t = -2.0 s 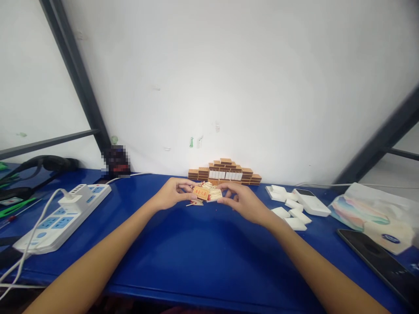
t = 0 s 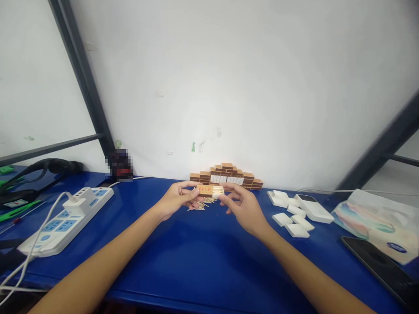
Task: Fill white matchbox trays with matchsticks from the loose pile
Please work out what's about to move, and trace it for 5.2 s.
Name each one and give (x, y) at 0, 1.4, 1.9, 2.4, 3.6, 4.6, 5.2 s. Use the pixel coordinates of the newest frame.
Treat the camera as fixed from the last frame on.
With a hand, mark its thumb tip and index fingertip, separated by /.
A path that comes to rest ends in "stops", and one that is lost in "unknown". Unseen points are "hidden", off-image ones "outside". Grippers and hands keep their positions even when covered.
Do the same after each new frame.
orange matchbox sleeve: (205, 189) (195, 171) stops
white matchbox tray: (280, 195) (280, 195) (280, 195) (280, 195) (280, 193) (198, 225) (195, 226)
left hand: (201, 190)/(202, 184) (196, 172)/(190, 171) (194, 175)/(191, 171) (195, 177)/(191, 173) (185, 190)/(186, 192) (201, 237)/(197, 224) (190, 238)/(190, 222)

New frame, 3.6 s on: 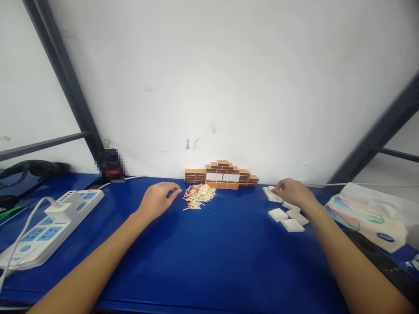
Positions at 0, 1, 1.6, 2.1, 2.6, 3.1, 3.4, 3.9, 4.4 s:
white matchbox tray: (276, 190) (194, 227) (191, 228) (198, 222) stops
left hand: (180, 191)/(181, 192) (197, 239)/(193, 225) (186, 240)/(186, 224) (196, 232)/(192, 220) (192, 234)/(189, 222) (190, 233)/(188, 221) (191, 235)/(189, 222) stops
right hand: (273, 192)/(276, 194) (204, 210)/(206, 213) (200, 209)/(201, 211) (208, 212)/(209, 214) (201, 211)/(203, 214) (195, 210)/(196, 211) (203, 211)/(206, 211) (210, 212)/(213, 211) (204, 211)/(206, 212)

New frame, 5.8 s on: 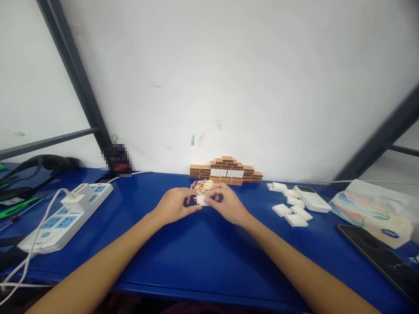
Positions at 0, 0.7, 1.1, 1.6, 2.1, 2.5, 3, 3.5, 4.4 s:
white matchbox tray: (203, 200) (204, 213) (194, 213) (194, 211) (200, 210) (202, 213) stops
left hand: (201, 207)/(199, 198) (201, 221)/(198, 213) (190, 222)/(189, 212) (190, 219)/(190, 211) (196, 220)/(195, 210) (199, 221)/(197, 212) (197, 225)/(196, 215) stops
right hand: (206, 198)/(206, 199) (209, 205)/(210, 207) (203, 198)/(203, 199) (207, 198)/(208, 201) (208, 206)/(209, 209) (207, 211)/(208, 213) (210, 202)/(211, 204) (202, 205)/(201, 206) (202, 212)/(205, 211)

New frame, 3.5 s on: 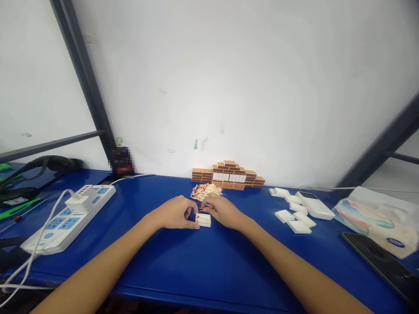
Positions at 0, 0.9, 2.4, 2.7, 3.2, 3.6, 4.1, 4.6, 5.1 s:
right hand: (205, 209)/(204, 210) (205, 216)/(208, 216) (212, 205)/(214, 206) (211, 204)/(213, 205) (208, 212)/(209, 213) (207, 214)/(208, 214) (206, 211)/(207, 213) (210, 212)/(211, 214) (208, 203)/(208, 205)

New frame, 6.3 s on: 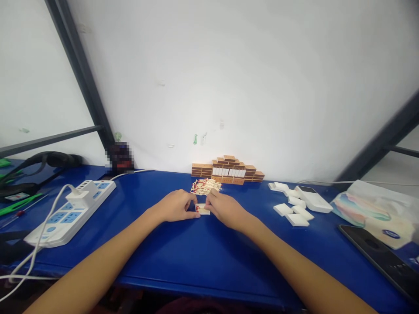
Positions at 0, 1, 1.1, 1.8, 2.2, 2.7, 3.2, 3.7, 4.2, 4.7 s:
white matchbox tray: (203, 209) (203, 209) (203, 208) (202, 208) (202, 207) (200, 206) (197, 203) (190, 201) (192, 202) (202, 208)
left hand: (200, 216)/(196, 208) (200, 216)/(196, 208) (200, 216)/(196, 208) (199, 215)/(195, 207) (199, 214)/(195, 206) (197, 213)/(193, 205) (195, 209)/(190, 202) (188, 208)/(184, 201) (190, 208)/(186, 202) (199, 215)/(195, 207)
right hand: (206, 206)/(208, 206) (208, 208)/(210, 210) (207, 208)/(209, 209) (211, 197)/(214, 199) (213, 199)/(215, 201) (206, 197)/(209, 199) (202, 202)/(204, 203) (195, 193)/(199, 196) (205, 194)/(207, 196) (205, 205)/(206, 205)

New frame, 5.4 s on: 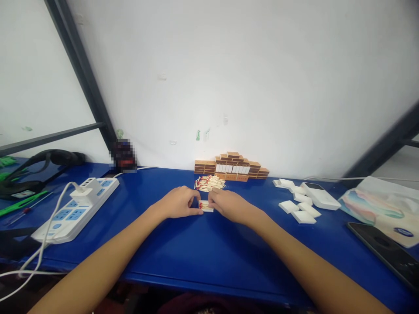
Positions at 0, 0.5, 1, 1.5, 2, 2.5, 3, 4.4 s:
red-tipped matchstick: hidden hidden hidden hidden hidden (215, 194) (206, 203) hidden
right hand: (211, 204)/(213, 206) (223, 186)/(223, 188) (218, 189)/(221, 191) (215, 190)/(218, 190) (225, 190)/(228, 193) (220, 194)/(224, 199) (209, 203)/(212, 205) (225, 191)/(228, 193)

